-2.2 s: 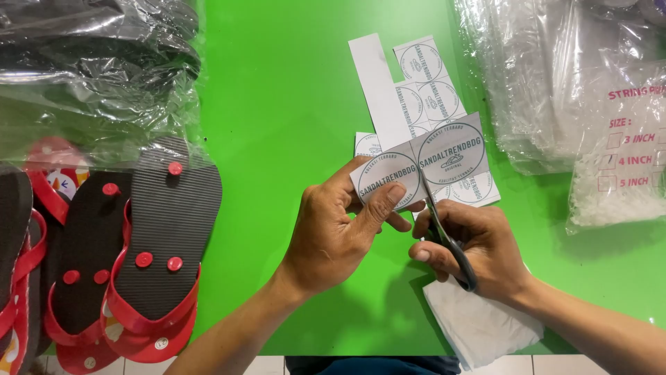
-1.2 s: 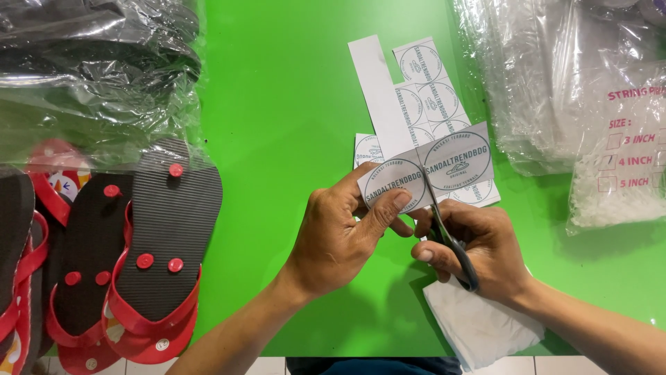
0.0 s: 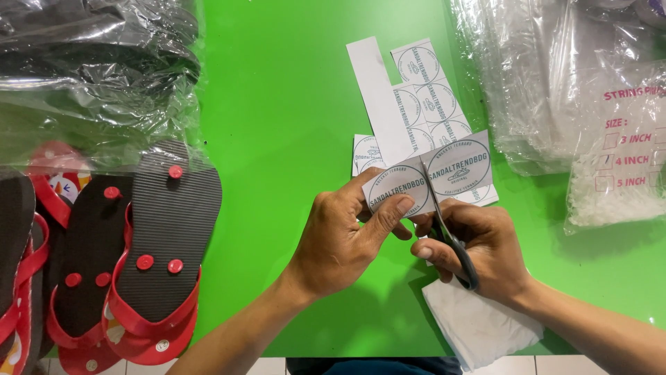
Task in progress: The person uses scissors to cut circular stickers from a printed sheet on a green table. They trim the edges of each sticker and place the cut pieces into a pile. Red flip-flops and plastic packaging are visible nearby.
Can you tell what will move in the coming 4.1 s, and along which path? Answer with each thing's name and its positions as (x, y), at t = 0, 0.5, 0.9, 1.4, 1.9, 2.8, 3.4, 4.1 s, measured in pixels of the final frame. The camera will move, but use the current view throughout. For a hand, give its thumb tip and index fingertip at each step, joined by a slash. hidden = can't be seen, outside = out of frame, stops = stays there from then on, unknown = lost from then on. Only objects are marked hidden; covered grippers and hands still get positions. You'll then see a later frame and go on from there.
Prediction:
black-handled scissors: (442, 230) (440, 231) (433, 238) (434, 238) (434, 238) (433, 237) (425, 216) (510, 151)
printed sticker piece: (399, 191) (393, 196) (384, 205) (386, 208) (387, 208) (388, 206) (362, 182) (403, 184)
left hand: (412, 204)/(412, 191) (402, 196)/(394, 202) (393, 190)/(391, 197) (396, 191)/(390, 203) (399, 194)/(392, 203) (398, 190)/(391, 206) (365, 159)/(366, 174) (427, 195)/(393, 139)
right hand: (420, 248)/(450, 264) (415, 252)/(435, 257) (410, 261)/(427, 256) (411, 260)/(422, 252) (411, 259)/(418, 248) (407, 254)/(420, 253) (404, 218)/(413, 248) (474, 174)/(478, 147)

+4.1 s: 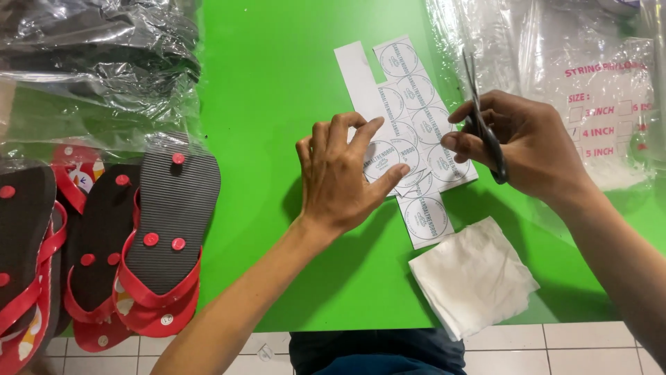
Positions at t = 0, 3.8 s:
black-handled scissors: (480, 123) (611, 107)
left hand: (409, 169)/(377, 122) (361, 146)/(351, 128)
right hand: (449, 146)/(453, 123) (532, 121)/(556, 75)

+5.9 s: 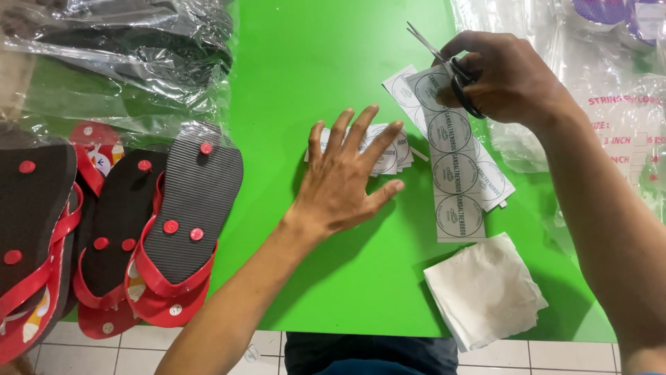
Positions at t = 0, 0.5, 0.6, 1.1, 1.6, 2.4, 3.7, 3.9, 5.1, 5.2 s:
black-handled scissors: (453, 70) (467, 77) (470, 79) (467, 81) (462, 87) (511, 80) (492, 81) (493, 83) (490, 79) (487, 78)
strip of four round stickers: (453, 154) (454, 158) (454, 160) (450, 162) (444, 165) (468, 153) (451, 158) (451, 159) (445, 154) (443, 155)
pile of cut stickers: (369, 149) (338, 146) (337, 145) (336, 141) (336, 131) (337, 143) (354, 154) (356, 153) (347, 160) (348, 159)
thin white paper sliver: (419, 154) (419, 154) (419, 154) (419, 154) (419, 154) (382, 237) (356, 258) stops
left hand: (401, 183)/(399, 127) (391, 169)/(385, 150) (386, 167)/(377, 152) (363, 157)/(359, 123) (350, 148)/(356, 123) (388, 279)/(384, 234) (359, 170)/(359, 134) (369, 166)/(359, 137) (342, 177)/(345, 135) (347, 174)/(345, 138)
right hand: (444, 103)/(443, 69) (450, 108)/(453, 74) (450, 110)/(453, 74) (446, 114)/(448, 74) (439, 117)/(442, 79) (476, 99)/(482, 63) (458, 107)/(465, 68) (459, 106)/(465, 68) (451, 101)/(459, 67) (450, 100)/(456, 66)

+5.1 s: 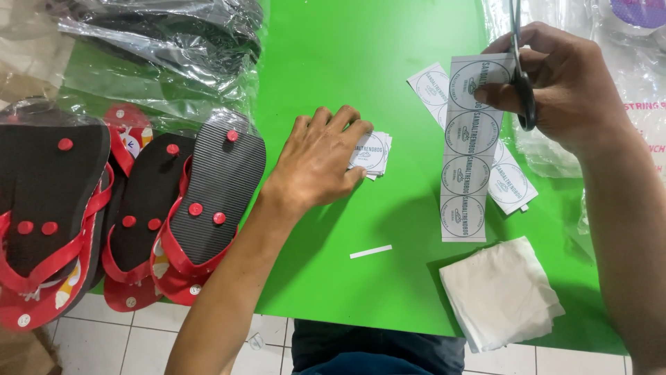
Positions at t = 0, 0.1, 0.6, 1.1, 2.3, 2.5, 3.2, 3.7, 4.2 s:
black-handled scissors: (521, 78) (519, 77) (505, 71) (431, 74) (447, 140) (449, 173) (450, 183) stops
strip of four round stickers: (470, 152) (468, 153) (453, 146) (412, 150) (288, 127) (316, 138) (334, 161) (340, 163) (340, 163)
pile of cut stickers: (369, 153) (371, 153) (378, 152) (377, 138) stops
left hand: (362, 171)/(367, 130) (367, 168)/(367, 132) (378, 169)/(377, 131) (428, 182)/(430, 187) (339, 104)/(354, 96) (367, 119)/(381, 114) (389, 139)/(405, 130) (396, 141)/(411, 134) (397, 142)/(411, 134)
right hand: (479, 99)/(490, 65) (478, 98)/(487, 64) (466, 89)/(470, 57) (396, 100)/(397, 53) (410, 159)/(420, 117) (421, 189)/(423, 173) (428, 198)/(424, 183) stops

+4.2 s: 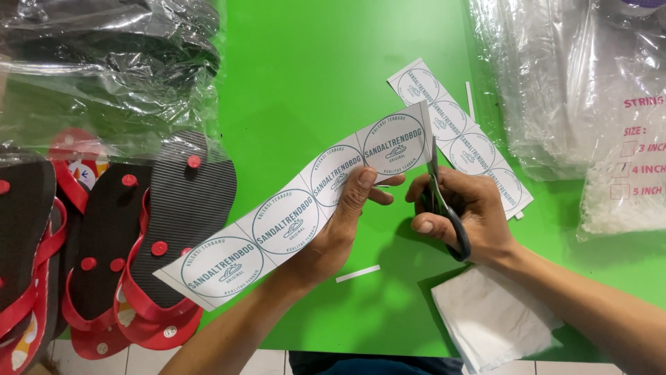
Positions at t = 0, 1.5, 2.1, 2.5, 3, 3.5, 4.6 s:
strip of four round stickers: (310, 196) (309, 196) (318, 199) (318, 199) (318, 199) (324, 203) (329, 204)
left hand: (371, 173)/(390, 153) (367, 174)/(391, 161) (380, 175)/(406, 170) (381, 177)/(408, 173) (380, 177)/(406, 172) (383, 180)/(406, 172) (388, 184)/(407, 178)
right hand: (416, 223)/(413, 204) (409, 212)/(419, 206) (411, 214)/(419, 206) (413, 211)/(420, 204) (412, 210)/(420, 206) (415, 208)/(422, 203) (418, 205)/(424, 198)

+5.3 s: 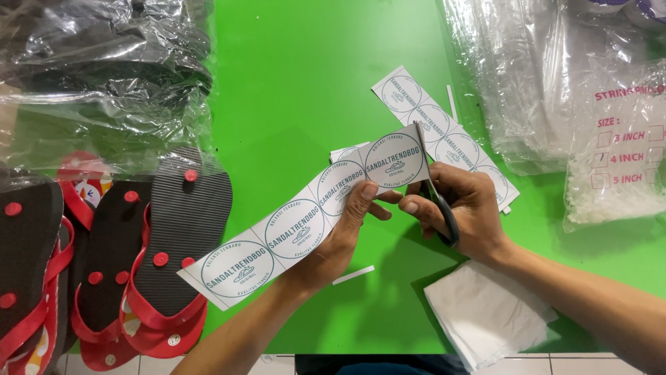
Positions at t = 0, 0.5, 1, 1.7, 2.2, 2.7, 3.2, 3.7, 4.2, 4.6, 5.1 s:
black-handled scissors: (434, 194) (439, 182) (471, 156) (410, 220) stops
strip of four round stickers: (317, 208) (318, 208) (337, 189) (330, 186) (334, 189) stops
left hand: (371, 184)/(389, 176) (372, 182)/(390, 169) (366, 183)/(379, 198) (353, 175)/(370, 193) (372, 183)/(383, 186) (367, 184)/(381, 182) (369, 187)/(382, 190) stops
right hand: (403, 203)/(409, 201) (408, 193)/(417, 187) (427, 168)/(436, 166) (381, 240)/(385, 217) (382, 239)/(386, 217) (384, 240)/(387, 218) (384, 241)/(388, 218) (386, 237)/(392, 222) (385, 236)/(392, 226) stops

